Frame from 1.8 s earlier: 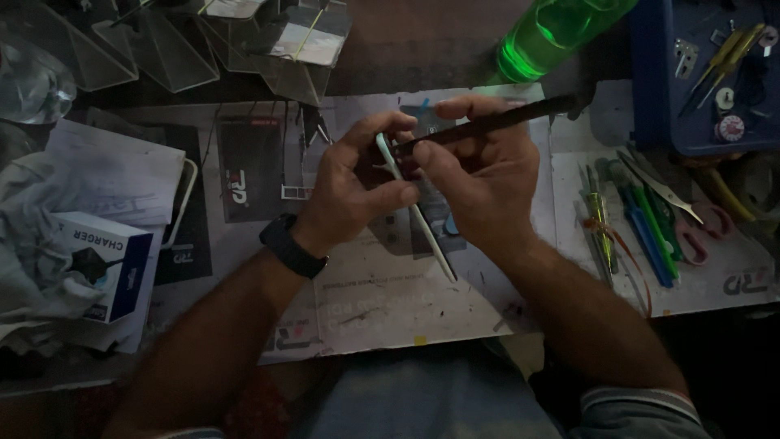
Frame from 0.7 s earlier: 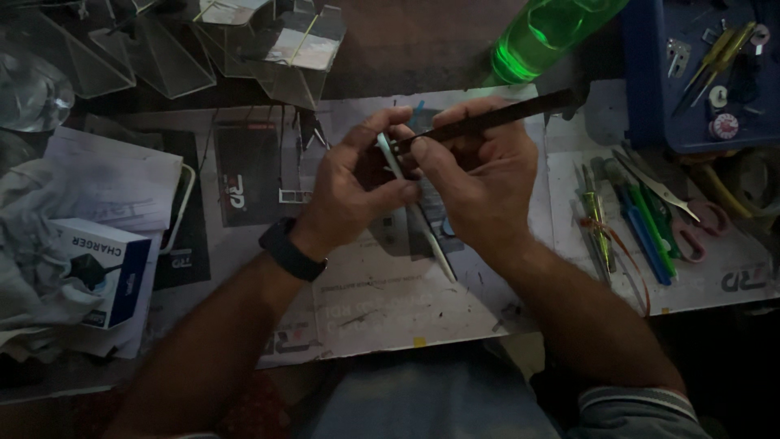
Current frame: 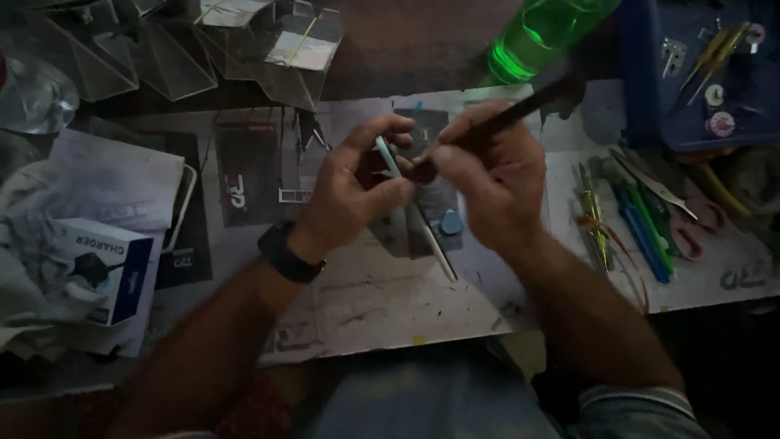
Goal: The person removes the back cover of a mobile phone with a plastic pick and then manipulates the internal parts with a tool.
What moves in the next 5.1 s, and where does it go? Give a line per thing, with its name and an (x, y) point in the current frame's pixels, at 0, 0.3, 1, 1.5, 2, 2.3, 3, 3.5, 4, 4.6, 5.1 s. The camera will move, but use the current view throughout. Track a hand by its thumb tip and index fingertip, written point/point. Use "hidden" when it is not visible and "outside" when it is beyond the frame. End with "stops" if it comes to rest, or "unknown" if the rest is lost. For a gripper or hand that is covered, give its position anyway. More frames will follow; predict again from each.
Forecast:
light blue mobile phone: (417, 210) (409, 202) (409, 201) (407, 201) (408, 202) (416, 188) (427, 197) (424, 189) (423, 186) (423, 193) (423, 194)
dark flat metal blade strip: (494, 124) (467, 123) (426, 136) (409, 141) (407, 142) (398, 126) (424, 130) (440, 133) stops
green utility knife: (652, 223) (652, 223) (652, 223) (652, 223) (652, 223) (652, 223) (652, 223) (652, 223) (652, 223) (652, 223) (636, 204)
left hand: (412, 189)/(406, 125) (401, 171)/(399, 130) (400, 169)/(399, 127) (358, 165)/(399, 125) (360, 162)/(400, 126) (389, 151)/(408, 117) (408, 151)/(418, 134) (404, 149)/(424, 133) (405, 148)/(417, 127) (412, 163)/(415, 126) (407, 160)/(414, 134)
right hand: (444, 148)/(449, 131) (448, 146)/(433, 152) (424, 186)/(420, 168) (395, 222)/(408, 165) (396, 223)/(412, 164) (398, 208)/(419, 154) (441, 170)/(451, 156) outside (535, 334)/(509, 302) (652, 212)/(658, 202) (650, 218)/(660, 219)

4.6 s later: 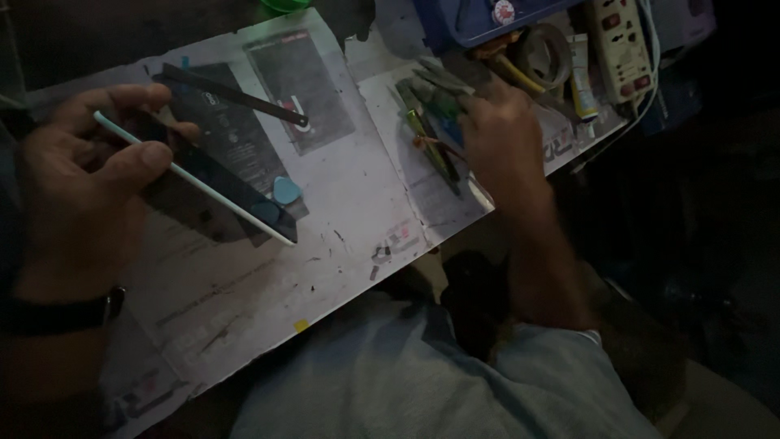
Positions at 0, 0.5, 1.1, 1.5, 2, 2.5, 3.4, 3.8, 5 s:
light blue mobile phone: (205, 176) (203, 178) (215, 196) (210, 189) (202, 184) stops
green utility knife: (451, 112) (450, 113) (242, 59) (250, 128) (261, 114) (256, 109) (259, 116) stops
left hand: (164, 146)/(152, 99) (152, 144)/(152, 110) (168, 156)/(149, 108) (179, 163)/(147, 98) (176, 169)/(142, 97) (167, 169)/(137, 98) (167, 179)/(140, 102) (169, 178)/(134, 96) (169, 171)/(141, 98)
right hand: (463, 116)/(465, 104) (465, 122)/(473, 120) (157, 106)/(126, 80) (189, 135)/(144, 108) (204, 125)/(177, 112) (200, 122)/(170, 111) (199, 133)/(166, 119) (198, 129)/(167, 113) (194, 125)/(164, 113)

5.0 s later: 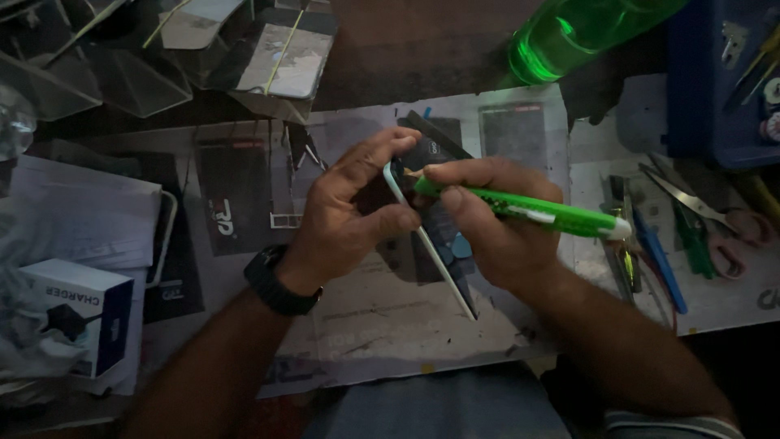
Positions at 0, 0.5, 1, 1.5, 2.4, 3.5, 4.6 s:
light blue mobile phone: (430, 243) (433, 244) (433, 246) (431, 247) (438, 250) (439, 257) (444, 257)
green utility knife: (524, 209) (527, 216) (530, 211) (524, 214) (528, 238) (528, 243) (531, 234)
left hand: (414, 222)/(409, 143) (419, 223)/(413, 144) (419, 224)/(413, 146) (414, 218)/(411, 146) (385, 173)/(409, 183) (390, 176)/(418, 177) (397, 180)/(416, 175)
right hand: (453, 193)/(434, 174) (455, 197)/(438, 176) (455, 200)/(438, 176) (450, 202)/(435, 180) (441, 218)/(433, 193) (439, 228)/(428, 201) (445, 223)/(435, 198)

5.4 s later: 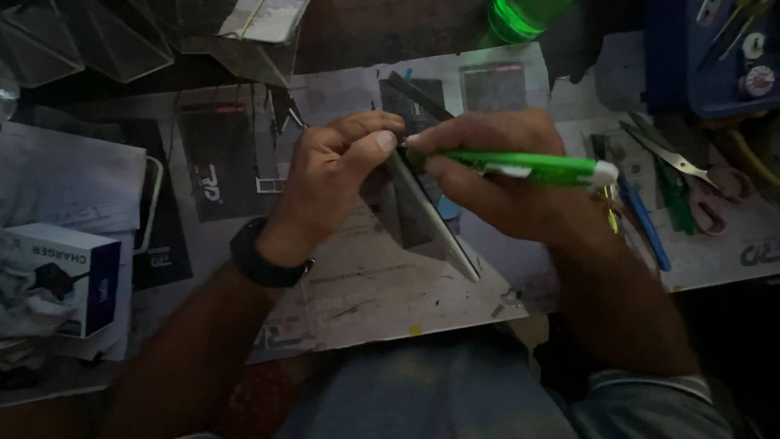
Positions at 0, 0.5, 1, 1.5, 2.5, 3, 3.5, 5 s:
green utility knife: (514, 163) (519, 166) (519, 175) (517, 182) (513, 182) (513, 197) (519, 191) (519, 208)
left hand: (381, 139)/(400, 132) (380, 140)/(399, 136) (381, 141)/(399, 137) stops
right hand: (430, 166)/(418, 140) (437, 166)/(424, 142) (433, 182)/(419, 156) (433, 186)/(420, 159) (431, 186)/(420, 162) (429, 199)/(416, 171) (439, 199)/(425, 177) (442, 216)/(420, 190)

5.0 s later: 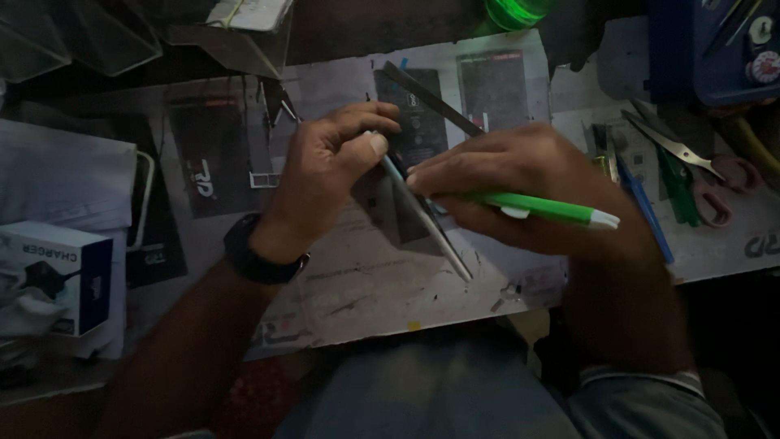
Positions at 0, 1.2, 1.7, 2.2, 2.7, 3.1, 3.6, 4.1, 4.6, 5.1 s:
light blue mobile phone: (424, 209) (416, 194) (412, 185) (420, 173) (421, 159) (432, 138) (437, 138) (441, 138) (435, 153) (388, 150)
green utility knife: (522, 204) (518, 257) (520, 270) (489, 296) (451, 290) (497, 226) (545, 184) (608, 209) (588, 182) (568, 155)
left hand: (369, 141)/(395, 132) (355, 134)/(396, 127) (365, 153)/(403, 124) (377, 171)/(409, 129) (367, 165)/(397, 117) (386, 181)/(401, 95) (406, 183)/(407, 122) (388, 148)/(386, 101) (395, 172)/(389, 119) (409, 212)/(346, 74)
right hand: (441, 211)/(418, 185) (444, 241)/(411, 191) (444, 247)/(413, 191) (432, 259)/(400, 216) (418, 250)/(394, 213) (426, 212)/(412, 185) (458, 199)/(449, 170) (498, 174)/(494, 161) (470, 227)/(473, 118) (398, 215)/(407, 119)

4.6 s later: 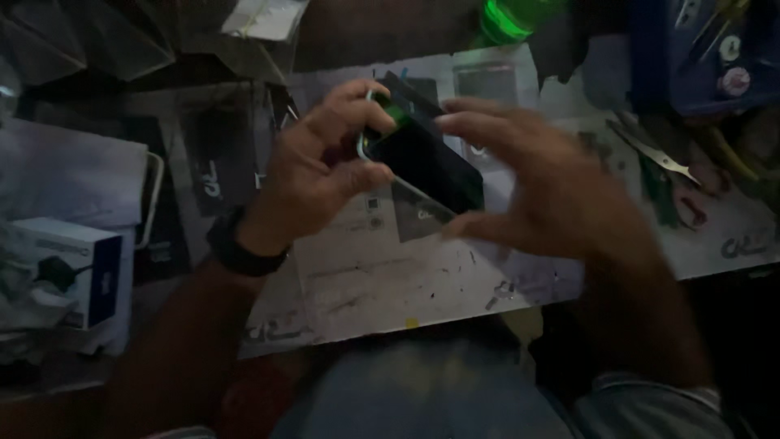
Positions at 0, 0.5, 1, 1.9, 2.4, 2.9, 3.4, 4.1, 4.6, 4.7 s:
light blue mobile phone: (423, 162) (380, 158) (380, 156) (391, 169) (399, 177) (395, 178) (392, 167) (397, 162) (390, 175) (393, 176)
green utility knife: (556, 182) (538, 159) stops
left hand: (387, 179)/(380, 132) (399, 214)/(342, 90) (375, 189)/(343, 85) (360, 149)/(363, 88) (373, 183)/(364, 101) (371, 185)/(360, 105) (357, 188)/(362, 97) (375, 167)/(364, 82) (367, 150)/(355, 81) (369, 154)/(357, 85)
right hand: (456, 230)/(455, 130) (389, 220)/(396, 132) (396, 224)/(388, 132) (394, 207)/(384, 122) (409, 217)/(379, 121) (403, 219)/(375, 129) (394, 212)/(387, 108) (433, 174)/(446, 123) (518, 183)/(512, 159) (512, 178)/(508, 161)

